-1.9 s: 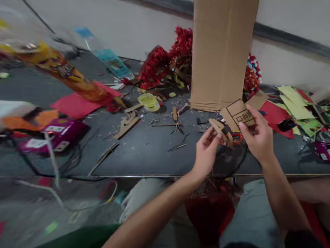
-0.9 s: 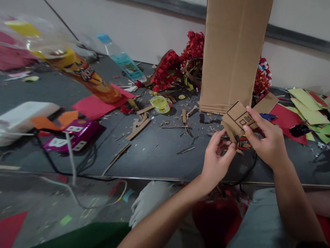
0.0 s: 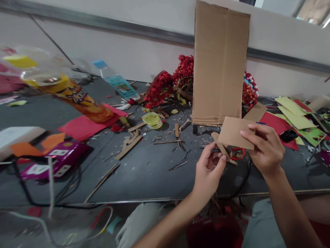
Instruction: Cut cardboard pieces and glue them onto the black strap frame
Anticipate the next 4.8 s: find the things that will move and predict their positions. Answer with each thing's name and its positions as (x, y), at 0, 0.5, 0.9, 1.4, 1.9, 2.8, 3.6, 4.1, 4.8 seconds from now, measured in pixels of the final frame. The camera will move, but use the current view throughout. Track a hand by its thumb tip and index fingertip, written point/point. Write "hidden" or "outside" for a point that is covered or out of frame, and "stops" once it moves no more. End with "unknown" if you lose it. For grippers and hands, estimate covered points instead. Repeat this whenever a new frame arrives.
small printed cardboard piece: (237, 132) (251, 136) (250, 124) (237, 133) (231, 134) (233, 136) (229, 136) (228, 134) (225, 134)
black strap frame with cardboard strips: (222, 147) (222, 146) (223, 145) (224, 148) (224, 147) (226, 152) (225, 155) (222, 153) (200, 135)
left hand: (226, 156)/(219, 142) (225, 153)/(219, 142) (224, 155)/(217, 139) (227, 157)/(219, 141) (228, 159)/(219, 141) (233, 162)/(219, 147) (234, 163)/(216, 149) (230, 160)/(212, 146) (203, 144)/(188, 134)
right hand: (252, 138)/(238, 135) (245, 136)/(247, 133) (253, 135)/(258, 117) (246, 136)/(244, 115) (243, 137)/(232, 117) (243, 133)/(228, 118) (236, 132)/(228, 122) (237, 134)/(225, 122) (236, 138)/(230, 127)

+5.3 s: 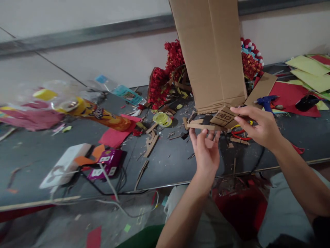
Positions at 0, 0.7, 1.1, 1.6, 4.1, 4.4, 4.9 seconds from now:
small printed cardboard piece: (225, 117) (224, 118) (224, 119) (223, 120) (281, 97) (274, 98) (267, 101)
long cardboard strip: (261, 90) (261, 90) (261, 90) (261, 90) (236, 105) (229, 112) (220, 110)
left hand: (207, 129)/(195, 124) (205, 129)/(199, 124) (202, 130)/(195, 122) (204, 130)/(193, 117) (191, 104)/(191, 109) (184, 112)/(184, 116) (186, 116)/(171, 110)
right hand: (237, 119)/(228, 112) (238, 120)/(228, 113) (239, 122)/(230, 114) (237, 125)/(226, 116) (291, 103)/(289, 101) (283, 104)/(282, 101) (277, 106)/(275, 99)

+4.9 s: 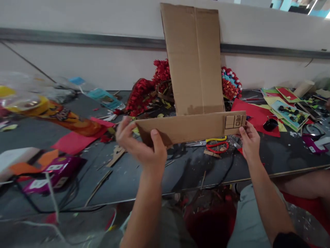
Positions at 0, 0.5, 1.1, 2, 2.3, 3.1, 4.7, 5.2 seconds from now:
small printed cardboard piece: (235, 122) (217, 128) (213, 131) (210, 135) (212, 138) (213, 138) (202, 138) (186, 144)
long cardboard strip: (191, 127) (172, 119) (167, 125) (149, 135) (147, 135) (147, 135) (205, 148) (214, 181)
left hand: (157, 131)/(143, 125) (215, 143)/(213, 147) (206, 139)/(206, 142) (207, 143)/(204, 142) (208, 145)/(206, 143) (209, 146)/(204, 144) (196, 145)/(198, 140) (194, 149)/(190, 146)
right hand: (240, 127)/(242, 121) (223, 135)/(226, 131) (218, 139)/(221, 132) (215, 142)/(218, 138) (221, 139)/(222, 135) (222, 139)/(221, 135) (249, 144)/(247, 134) (221, 158)/(217, 147)

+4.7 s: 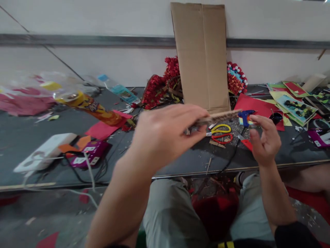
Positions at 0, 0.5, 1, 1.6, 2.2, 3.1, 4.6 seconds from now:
small printed cardboard piece: (207, 119) (193, 131) (194, 158) (195, 160) (197, 160) (194, 161) (193, 161)
long cardboard strip: (209, 118) (218, 158) (221, 187) (227, 188) (221, 185) (218, 187) (213, 185)
red utility knife: (247, 145) (247, 145) (247, 145) (247, 145) (244, 140) (195, 155) (198, 155)
left hand: (202, 125)/(204, 121) (200, 135)/(197, 133) (195, 161)/(187, 155) (200, 169)/(202, 163) stops
right hand: (249, 130)/(248, 120) (224, 144)/(221, 135) (202, 159)/(202, 158) (202, 162)/(206, 163) (251, 147)/(250, 138) (214, 164)/(204, 153) (217, 165)/(207, 155)

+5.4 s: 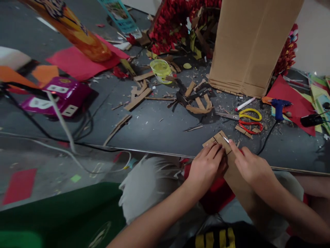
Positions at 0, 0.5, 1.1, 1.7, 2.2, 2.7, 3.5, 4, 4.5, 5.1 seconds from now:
red utility knife: (230, 143) (230, 143) (232, 146) (237, 153) (244, 163) (244, 161) (243, 160) (256, 166) (251, 160) (249, 162)
right hand: (240, 157)/(229, 141) (240, 157)/(228, 139) (243, 160)/(230, 143) (253, 170)/(236, 152) (257, 178)/(240, 159) (255, 177)/(241, 163) (255, 178)/(241, 165) (265, 179)/(254, 160) (259, 173)/(249, 155) (255, 171)/(245, 159)

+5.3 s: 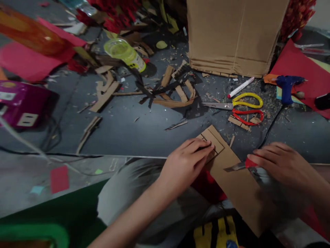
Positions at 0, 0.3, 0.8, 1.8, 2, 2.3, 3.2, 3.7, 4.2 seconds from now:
red utility knife: (247, 164) (231, 156) (227, 153) (236, 142) (240, 138) (243, 136) (241, 156) (241, 157) (244, 159)
right hand: (260, 162)/(246, 158) (238, 156)/(232, 155) (233, 152)/(228, 151) (246, 136)/(241, 137) (249, 133)/(242, 135) (256, 130)/(245, 131) (256, 169)/(238, 147) (255, 175)/(237, 151) (259, 172)/(241, 150)

